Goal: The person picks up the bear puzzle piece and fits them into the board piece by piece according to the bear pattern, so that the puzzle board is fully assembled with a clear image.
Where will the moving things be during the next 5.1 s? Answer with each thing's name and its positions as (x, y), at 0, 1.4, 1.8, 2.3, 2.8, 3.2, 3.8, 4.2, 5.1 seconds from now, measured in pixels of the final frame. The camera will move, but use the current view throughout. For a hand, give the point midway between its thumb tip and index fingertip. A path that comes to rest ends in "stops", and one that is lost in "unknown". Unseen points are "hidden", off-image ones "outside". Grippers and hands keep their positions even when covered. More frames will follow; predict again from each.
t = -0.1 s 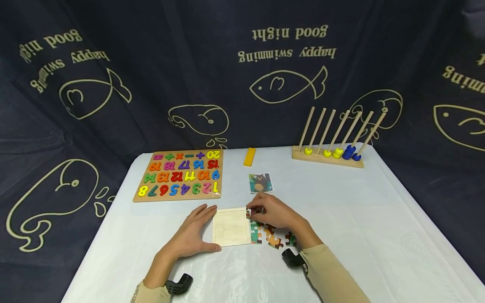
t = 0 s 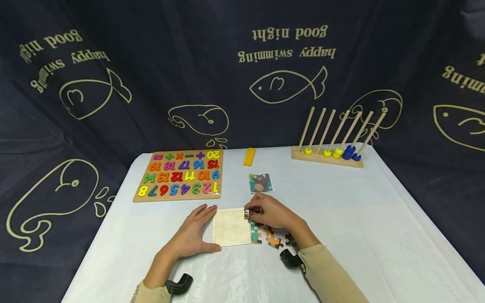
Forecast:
right hand: (247, 214) (238, 217) (239, 217) (236, 219) (236, 219) (236, 220) (254, 203) (271, 203) (275, 215)

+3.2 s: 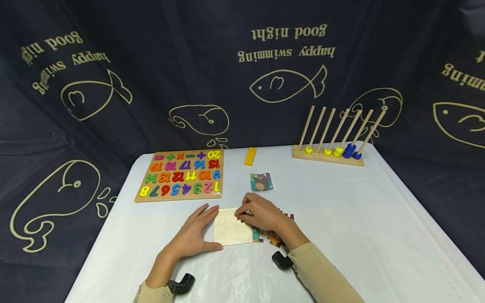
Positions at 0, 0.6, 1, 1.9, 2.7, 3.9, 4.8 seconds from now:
bear face puzzle piece: (274, 212) (274, 212) (274, 212) (276, 210) (260, 210) (233, 215) (231, 215)
right hand: (237, 219) (254, 202) (272, 202) (276, 214) (257, 214) (237, 220) (239, 219)

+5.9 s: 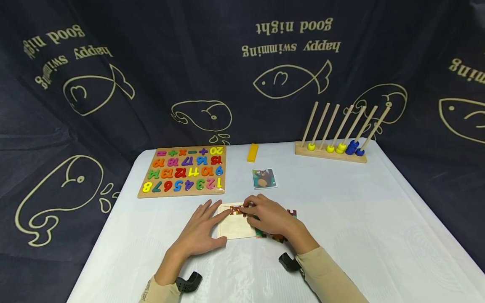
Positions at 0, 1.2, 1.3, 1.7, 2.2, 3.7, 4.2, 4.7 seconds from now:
right hand: (244, 215) (243, 215) (243, 215) (241, 217) (239, 215) (264, 199) (265, 203) (263, 204)

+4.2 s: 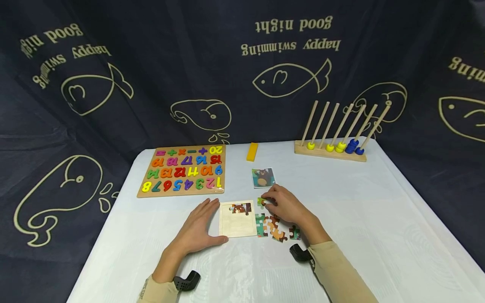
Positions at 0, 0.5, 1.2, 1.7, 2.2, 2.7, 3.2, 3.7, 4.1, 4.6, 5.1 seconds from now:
lime green corner puzzle piece: (261, 202) (260, 201) (234, 208) (234, 208) (231, 208) stops
right hand: (264, 202) (262, 203) (238, 207) (240, 212) (238, 212) (237, 213) (236, 212) (232, 213) stops

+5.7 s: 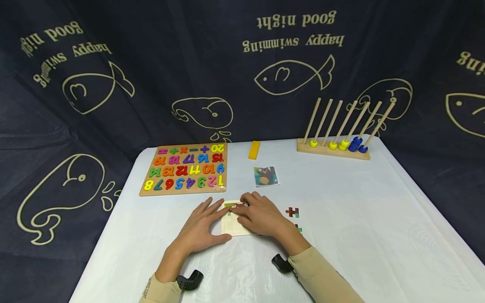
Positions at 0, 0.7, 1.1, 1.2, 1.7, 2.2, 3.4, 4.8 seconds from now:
brown and teal edge puzzle piece: (293, 212) (293, 212) (293, 212) (293, 212) (293, 212) hidden (287, 207) (254, 214)
right hand: (235, 215) (234, 217) (232, 215) (232, 216) (234, 213) (256, 200) (289, 210) (256, 215)

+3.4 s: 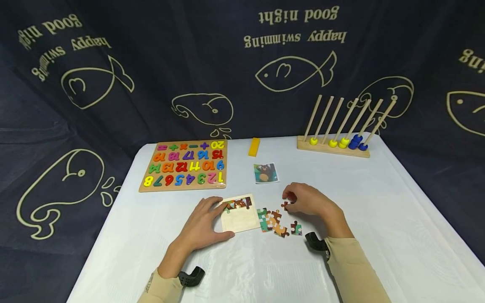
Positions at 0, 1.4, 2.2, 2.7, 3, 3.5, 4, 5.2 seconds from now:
brown and teal edge puzzle piece: (287, 205) (254, 211) (250, 212) stops
right hand: (289, 207) (256, 212) (255, 214) (254, 214) (253, 213) (255, 214) (255, 213) (277, 217)

